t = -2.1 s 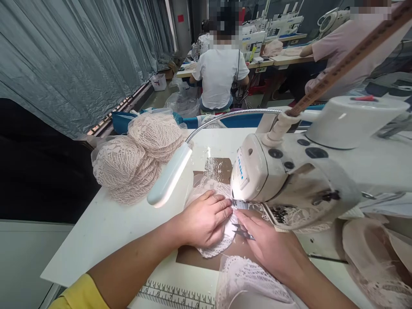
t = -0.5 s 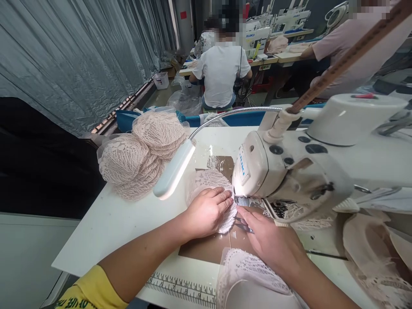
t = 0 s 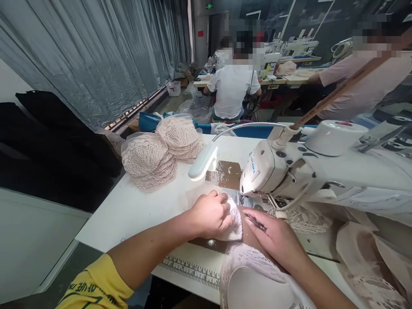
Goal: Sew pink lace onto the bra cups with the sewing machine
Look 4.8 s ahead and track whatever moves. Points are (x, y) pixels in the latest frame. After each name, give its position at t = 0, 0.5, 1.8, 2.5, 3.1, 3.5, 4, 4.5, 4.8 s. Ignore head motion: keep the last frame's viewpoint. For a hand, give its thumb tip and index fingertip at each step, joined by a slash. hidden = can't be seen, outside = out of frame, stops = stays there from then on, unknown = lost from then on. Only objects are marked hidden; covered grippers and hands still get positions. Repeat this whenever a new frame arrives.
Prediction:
pink lace bra cup: (222, 219) (224, 242) (224, 248) (224, 249) (224, 250) (223, 248) stops
black thread snips: (256, 223) (256, 223) (249, 223) (245, 228) (239, 225) (248, 227) (251, 229) (246, 226) (247, 226)
left hand: (233, 217)/(228, 212) (227, 224)/(218, 223) (230, 218)/(228, 220) (230, 220)/(231, 223) (230, 220)/(230, 225) (231, 218)/(225, 220) (231, 216)/(227, 220) stops
right hand: (251, 220)/(241, 212) (243, 223)/(237, 208) (249, 226)/(242, 206) (243, 227)/(237, 210) (243, 229)/(234, 212) (241, 224)/(241, 203) (245, 225)/(242, 208) stops

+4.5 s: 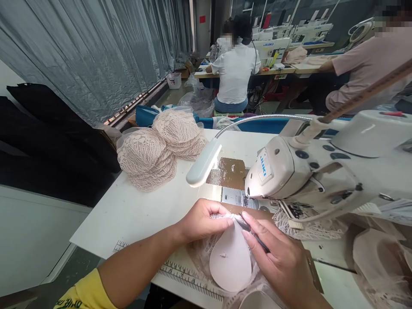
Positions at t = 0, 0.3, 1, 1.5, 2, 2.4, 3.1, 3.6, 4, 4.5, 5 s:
pink lace bra cup: (228, 256) (228, 256) (229, 255) (231, 258) (230, 256) (229, 258) (226, 262) (226, 267) (226, 267) (228, 268) (226, 263)
black thread snips: (252, 233) (253, 233) (253, 233) (253, 234) (252, 235) (253, 236) (253, 242) (249, 246) (249, 246) (250, 243) (252, 242)
left hand: (235, 222)/(232, 223) (235, 221)/(232, 223) (235, 221)/(232, 224) (236, 223)/(232, 225) (235, 219)/(230, 223) (237, 225)/(232, 227) (216, 220)/(213, 211) (232, 242)/(223, 237) (229, 229)/(220, 221) (229, 243)/(226, 243) (222, 220)/(218, 218)
right hand: (249, 233)/(244, 213) (249, 233)/(244, 214) (249, 233)/(245, 215) (248, 234)/(245, 216) (249, 232)/(242, 218) (250, 233)/(241, 219) (243, 235)/(242, 241) (248, 239)/(238, 242) (250, 240)/(238, 242) (249, 240)/(240, 241) (248, 239)/(242, 239)

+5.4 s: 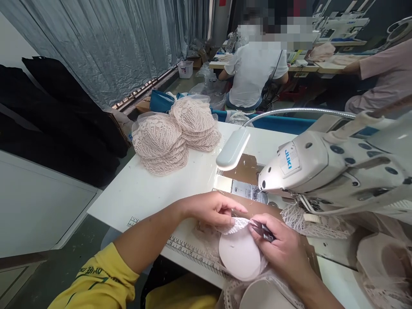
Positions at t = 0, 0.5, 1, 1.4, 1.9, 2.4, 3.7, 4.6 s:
pink lace bra cup: (237, 249) (237, 243) (235, 245) (236, 243) (243, 241) (174, 191) hidden hidden
pink lace bra cup: (261, 294) (261, 294) (261, 294) (261, 294) (238, 260) (213, 223) hidden hidden
black thread snips: (263, 231) (264, 226) (264, 228) (258, 222) (250, 215) (242, 208) hidden outside
left hand: (233, 224)/(249, 214) (234, 211)/(231, 217) (236, 210)/(231, 218) (239, 211)/(228, 219) (238, 230)/(235, 222) (165, 182)/(167, 183) (214, 220)/(220, 207) outside
right hand: (253, 227)/(251, 227) (253, 221)/(252, 218) (257, 226)/(250, 212) (246, 217)/(238, 212) unknown

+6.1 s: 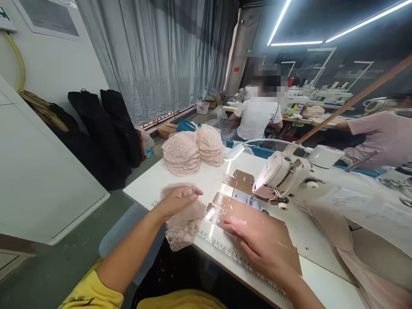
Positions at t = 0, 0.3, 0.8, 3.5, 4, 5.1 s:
pink lace bra cup: (183, 219) (186, 218) (189, 219) (184, 185) stops
pink lace bra cup: hidden hidden hidden (255, 270) (236, 287) (246, 257)
left hand: (199, 194)/(201, 193) (202, 196)/(204, 187) (207, 213)/(217, 196) (211, 253)/(210, 262) (236, 289)/(248, 250) (239, 251)/(250, 244)
right hand: (237, 233)/(226, 221) (222, 227)/(212, 218) (224, 209)/(216, 203) (278, 276)/(284, 266) (238, 286)/(229, 279) (257, 254)/(258, 261)

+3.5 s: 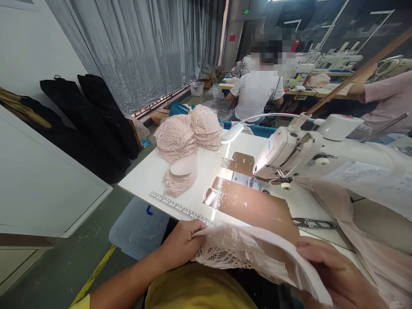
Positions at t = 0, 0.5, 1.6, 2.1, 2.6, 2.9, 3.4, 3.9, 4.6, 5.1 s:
pink lace bra cup: (257, 253) (239, 273) (248, 241) (268, 239) (257, 240) (244, 251) (242, 243) (242, 236) (244, 228) hidden
left hand: (212, 240)/(212, 248) (239, 274)/(250, 234) (240, 238)/(252, 228) (216, 239)/(221, 229) (201, 222)/(204, 226) (232, 240)/(237, 197) (237, 248)/(242, 223) (240, 217)/(237, 227) (249, 212)/(244, 217) (230, 164)/(226, 171)
right hand: (281, 258)/(288, 248) (241, 273)/(231, 265) (259, 237)/(260, 243) (273, 233)/(275, 243) (289, 238)/(290, 255) (254, 244)/(260, 257) (248, 227)/(249, 239) (249, 216)/(247, 226) (248, 206)/(253, 221) (282, 203)/(278, 206)

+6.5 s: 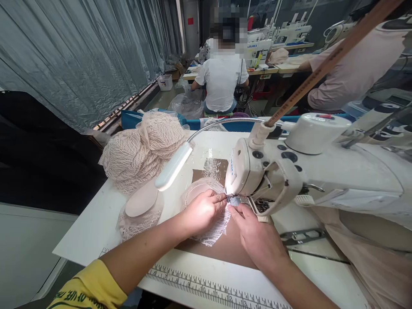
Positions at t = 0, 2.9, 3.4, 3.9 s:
pink lace bra cup: (140, 210) (140, 210) (144, 217) (115, 245)
pink lace bra cup: (206, 213) outside outside outside
left hand: (226, 209)/(229, 204) (210, 260)/(206, 231) (155, 246)/(153, 224) (192, 289)/(200, 280)

